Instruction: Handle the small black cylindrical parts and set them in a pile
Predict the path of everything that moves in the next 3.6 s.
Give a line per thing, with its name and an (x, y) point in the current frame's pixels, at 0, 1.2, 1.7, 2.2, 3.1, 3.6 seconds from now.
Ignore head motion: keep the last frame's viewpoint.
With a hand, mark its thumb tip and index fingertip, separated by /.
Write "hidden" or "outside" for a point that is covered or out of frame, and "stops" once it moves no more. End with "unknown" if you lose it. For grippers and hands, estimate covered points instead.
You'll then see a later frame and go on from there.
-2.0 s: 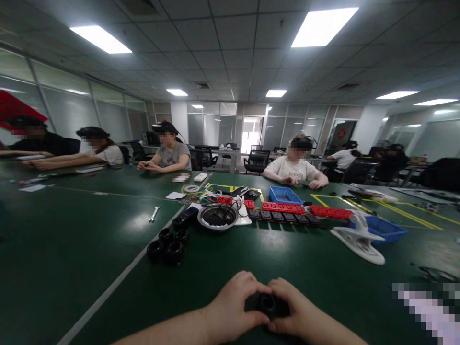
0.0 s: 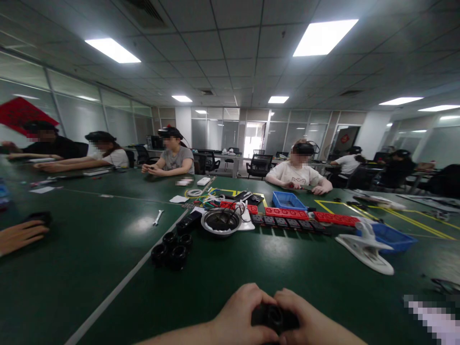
small black cylindrical part: (274, 318) (269, 313) stops
left hand: outside/(275, 311) (272, 337)/(269, 304) (275, 342)/(269, 305) (272, 338)/(268, 304) (270, 332)/(265, 300) (268, 334)/(269, 303)
right hand: outside/(271, 321) (268, 342)/(268, 313) (273, 338)/(273, 319) (277, 338)/(269, 318) (272, 326)/(270, 315) (276, 337)/(266, 318)

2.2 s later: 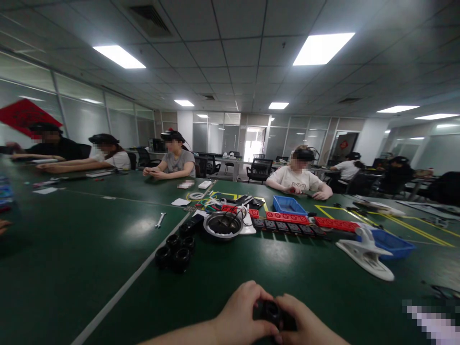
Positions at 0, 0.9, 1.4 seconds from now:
right hand: (280, 341)/(271, 321) (275, 330)/(272, 319) (279, 340)/(269, 321)

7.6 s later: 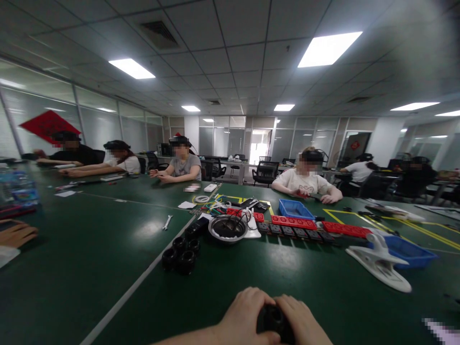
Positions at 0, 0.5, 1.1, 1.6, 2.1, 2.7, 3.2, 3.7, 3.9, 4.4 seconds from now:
left hand: outside/(273, 310) outside/(284, 316) outside/(277, 313) outside/(278, 314) (277, 343)/(282, 313) outside/(273, 295) outside/(269, 309) (273, 339)/(276, 306) outside/(273, 312) (274, 330)/(275, 296)
right hand: outside/(268, 312) outside/(273, 332) outside/(266, 313) outside/(275, 328) outside/(274, 331) (272, 344)/(266, 306) (273, 342)/(278, 330) (271, 335)/(269, 317) outside/(276, 331) (274, 340)/(266, 305)

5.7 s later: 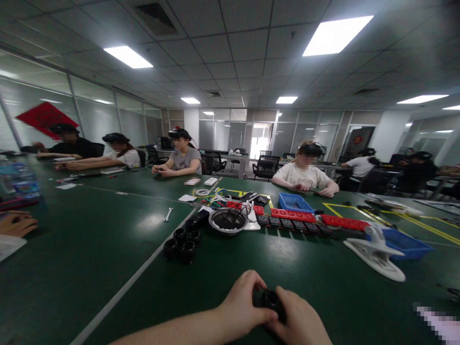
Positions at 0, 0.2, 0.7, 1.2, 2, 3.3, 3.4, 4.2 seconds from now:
left hand: (273, 321)/(264, 291) (277, 331)/(270, 276) (274, 326)/(267, 293) (270, 323)/(276, 290) (266, 317)/(272, 292) (274, 329)/(272, 302) (274, 330)/(279, 302) (269, 323)/(276, 298)
right hand: (270, 314)/(272, 304) (268, 321)/(265, 291) (272, 322)/(274, 311) (279, 321)/(270, 310) (269, 324)/(265, 307) outside/(270, 305) outside/(269, 305) (281, 335)/(270, 307)

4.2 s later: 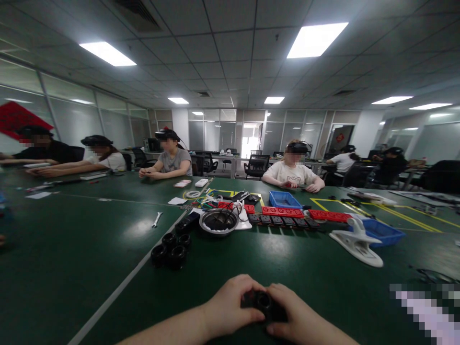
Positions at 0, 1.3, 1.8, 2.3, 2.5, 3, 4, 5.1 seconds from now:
right hand: (272, 333)/(261, 306) (261, 330)/(264, 306) (262, 319)/(266, 308) (273, 325)/(265, 313) (262, 321)/(266, 309) (272, 326)/(270, 314) (260, 314)/(258, 304) unknown

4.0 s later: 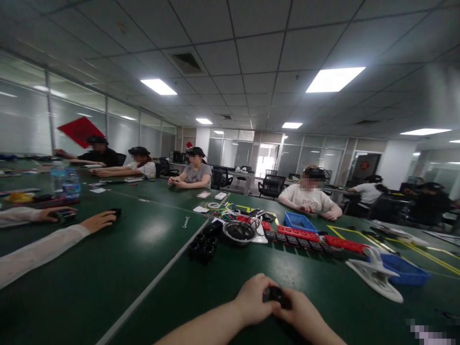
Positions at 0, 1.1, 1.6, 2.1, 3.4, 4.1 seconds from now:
small black cylindrical part: (275, 295) (274, 301) (275, 302) (279, 304) (274, 301) (276, 304)
left hand: (278, 310)/(278, 291) (279, 316)/(278, 296) (276, 317)/(277, 296) (279, 322)/(281, 297) stops

